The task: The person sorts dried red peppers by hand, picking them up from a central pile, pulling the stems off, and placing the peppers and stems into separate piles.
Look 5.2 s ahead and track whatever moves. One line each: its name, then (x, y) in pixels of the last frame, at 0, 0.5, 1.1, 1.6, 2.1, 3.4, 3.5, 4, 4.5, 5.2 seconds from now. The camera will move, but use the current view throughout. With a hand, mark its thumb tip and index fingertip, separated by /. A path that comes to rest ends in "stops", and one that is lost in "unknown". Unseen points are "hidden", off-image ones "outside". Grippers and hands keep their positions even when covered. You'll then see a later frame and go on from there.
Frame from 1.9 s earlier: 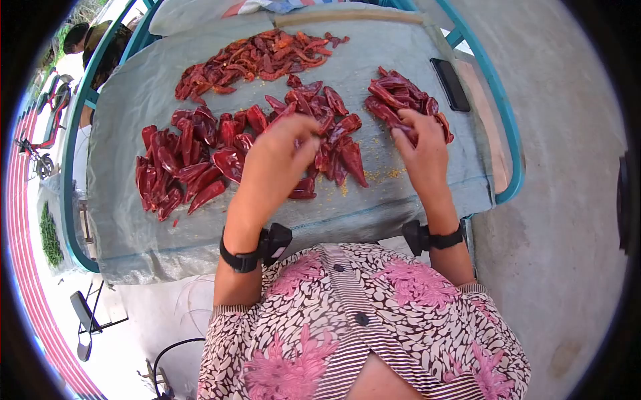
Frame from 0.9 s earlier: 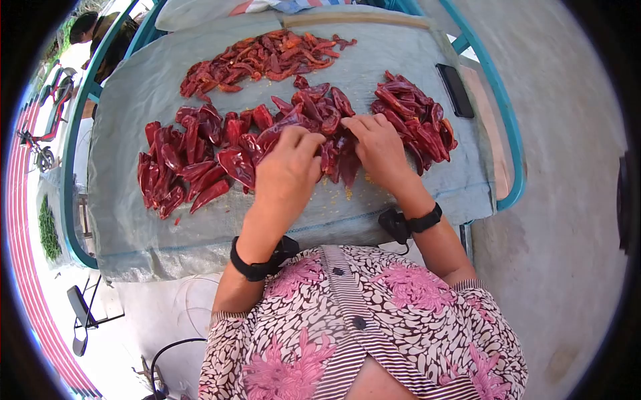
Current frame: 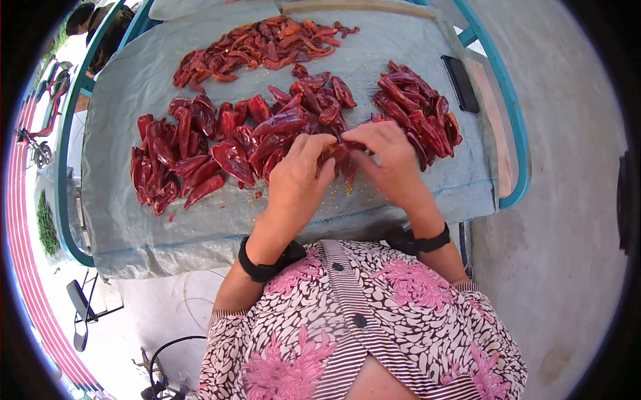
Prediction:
flat oval dark red pepper: hidden hidden (330, 140) (329, 164) (333, 150) (364, 144) (379, 131) hidden hidden hidden
slender dark red pepper: (342, 151) (351, 173) (395, 133) hidden hidden hidden hidden hidden hidden hidden
wrinkled dark red pepper: hidden hidden (339, 122) (340, 127) (353, 126) hidden hidden hidden hidden hidden
short red dried pepper: hidden hidden hidden hidden hidden hidden hidden hidden (332, 101) (347, 82)
left hand: (328, 162)/(329, 142) (335, 182)/(333, 170) (316, 164)/(314, 157) (304, 172)/(303, 166) (312, 159)/(310, 150) (283, 142)/(258, 116) (285, 140)/(261, 115) (293, 129)/(267, 106) (255, 113)/(229, 95) (230, 116)/(217, 107)
right hand: (356, 155)/(349, 134) (350, 187)/(348, 162) (419, 131)/(424, 114) (341, 137)/(340, 112) (407, 96)/(409, 84) (364, 135)/(358, 120) (383, 121)/(377, 106) (361, 84)/(356, 69) (386, 91)/(379, 79) (346, 96)/(347, 74)

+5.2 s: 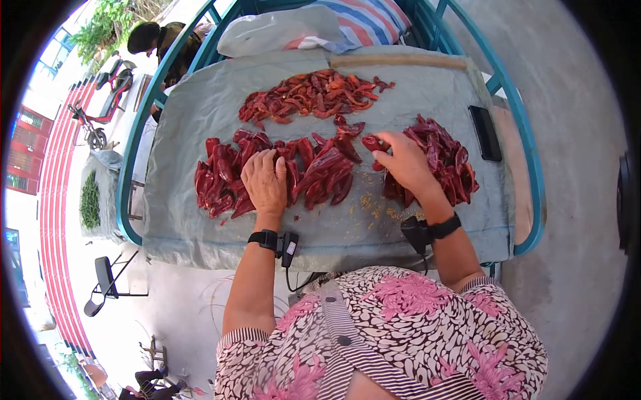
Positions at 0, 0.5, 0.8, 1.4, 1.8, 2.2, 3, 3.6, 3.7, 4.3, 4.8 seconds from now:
long pointed red pepper: hidden hidden hidden hidden (342, 132) (342, 132) (342, 132) (342, 132) (342, 132) (342, 132) (389, 112)
tapered dark red pepper: (347, 149) (347, 149) (347, 149) (349, 149) (368, 138) (389, 119) (389, 119) (389, 119) (389, 119) hidden hidden
dark red dried pepper: hidden (349, 182) (349, 182) (349, 182) (349, 182) (349, 182) (349, 182) (352, 175) (363, 165) hidden hidden
left hand: (282, 159)/(273, 150) (282, 160)/(275, 155) (283, 161)/(277, 156) (282, 162)/(276, 158) (283, 162)/(277, 157) (284, 160)/(279, 157) (294, 153)/(286, 151) (303, 150)/(293, 148) (310, 148)/(298, 147) (315, 146)/(303, 144) (313, 145)/(302, 143)
right hand: (374, 154)/(377, 136) (393, 145)/(391, 126) (358, 141)/(351, 125) (358, 158)/(350, 145) (380, 149)/(371, 137) (371, 184)/(366, 168) (369, 161)/(361, 149) (352, 185)/(359, 168) (366, 178)/(372, 163) (384, 134)/(385, 118) (407, 132)/(406, 115)

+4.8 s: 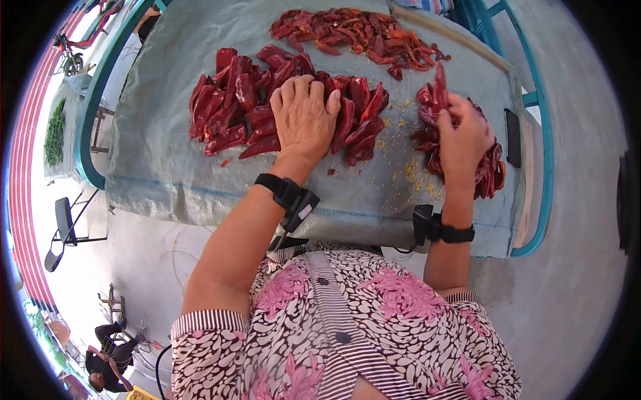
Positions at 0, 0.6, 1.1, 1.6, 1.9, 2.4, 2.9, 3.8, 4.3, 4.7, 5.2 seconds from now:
broad bright red pepper: (359, 95) (359, 95) (359, 95) (359, 95) (359, 95) (359, 95) (366, 100) (406, 112) (395, 119) (394, 117) (417, 108)
long pointed red pepper: (440, 90) (416, 96) (416, 96) (416, 96) hidden hidden hidden hidden hidden hidden hidden
dark red dried pepper: (366, 131) (380, 143) (421, 137) hidden hidden hidden hidden hidden hidden hidden hidden
glossy red dried pepper: (375, 103) (375, 103) (375, 103) (375, 103) (386, 103) (405, 104) hidden hidden hidden hidden hidden
right hand: (441, 114)/(448, 97) (390, 148)/(388, 129) (424, 137)/(433, 124) (432, 125)/(434, 106) (404, 120)/(390, 107) (404, 103)/(412, 81) (365, 113)/(380, 88) (408, 114)/(411, 111) (397, 119)/(406, 115) (398, 115)/(401, 117) (442, 112)/(450, 101)

